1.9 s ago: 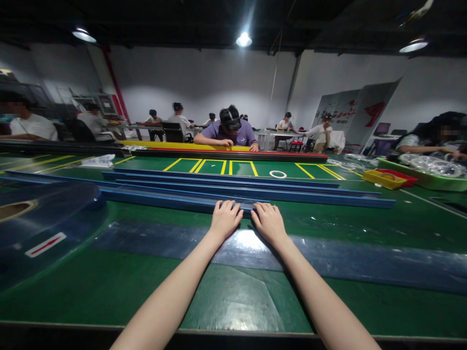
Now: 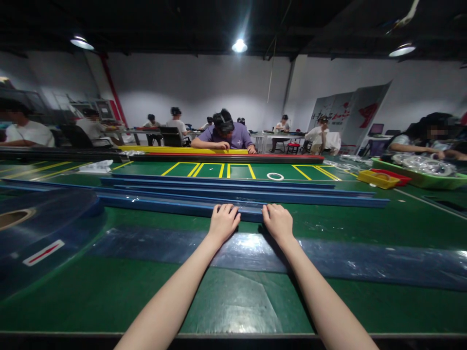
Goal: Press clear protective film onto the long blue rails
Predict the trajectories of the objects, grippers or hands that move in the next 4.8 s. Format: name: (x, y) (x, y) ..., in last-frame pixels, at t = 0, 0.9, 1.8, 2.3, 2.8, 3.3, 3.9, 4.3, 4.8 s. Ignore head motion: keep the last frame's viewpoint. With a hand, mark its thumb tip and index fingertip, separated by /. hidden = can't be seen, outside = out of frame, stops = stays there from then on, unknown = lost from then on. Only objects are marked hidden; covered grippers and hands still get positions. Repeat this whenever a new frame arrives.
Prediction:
right hand: (264, 207)/(266, 214) (262, 208)/(265, 215) (260, 213)/(262, 217) (256, 214)/(255, 213) (251, 218)/(250, 214) (258, 211)/(260, 216) (253, 215)/(252, 215) (253, 215)/(252, 216) (252, 219)/(246, 217)

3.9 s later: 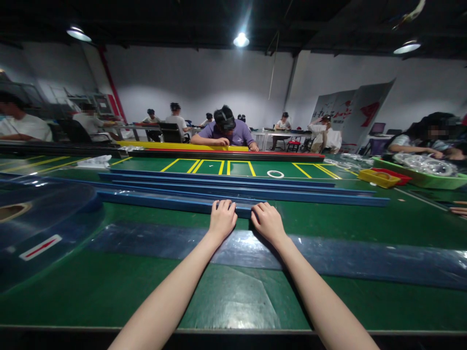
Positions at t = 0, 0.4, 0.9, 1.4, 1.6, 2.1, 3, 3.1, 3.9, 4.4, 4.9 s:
right hand: (252, 212)/(252, 212) (253, 212)/(252, 214) (251, 216)/(246, 214) (285, 210)/(276, 205) (280, 212)/(270, 205) (276, 217)/(262, 208) (274, 212)/(267, 203) (273, 212)/(267, 204) (273, 215)/(265, 210) stops

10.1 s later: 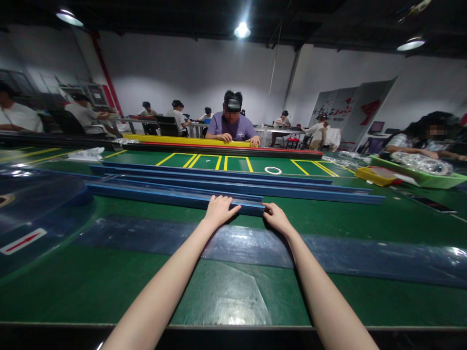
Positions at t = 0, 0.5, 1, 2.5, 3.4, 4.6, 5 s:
long blue rail with clear film: (172, 196) (172, 196) (172, 196) (172, 196) (173, 197) (179, 199) (191, 201)
left hand: (240, 207)/(231, 206) (240, 207)/(231, 205) (240, 206)/(231, 205) (238, 207)/(230, 205) (229, 206)/(231, 204) stops
right hand: (265, 214)/(259, 206) (265, 214)/(259, 206) (265, 214)/(259, 206) (267, 212)/(260, 205) (242, 197)/(241, 195) (259, 201)/(256, 198) (276, 203)/(271, 199)

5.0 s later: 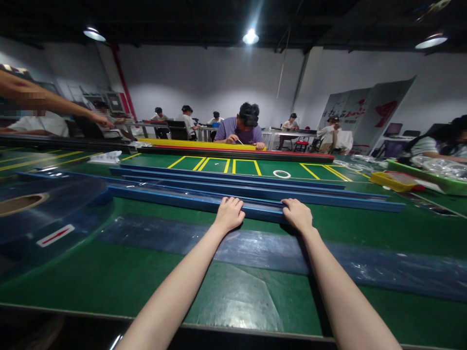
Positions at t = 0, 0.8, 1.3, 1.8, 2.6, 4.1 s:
long blue rail with clear film: (201, 203) (204, 204) (204, 203) (204, 202) (204, 203) (219, 204)
right hand: (286, 207)/(281, 203) (287, 208)/(281, 203) (286, 207)/(281, 203) (265, 203)/(261, 198) (260, 203)/(258, 200) (289, 208)/(286, 205)

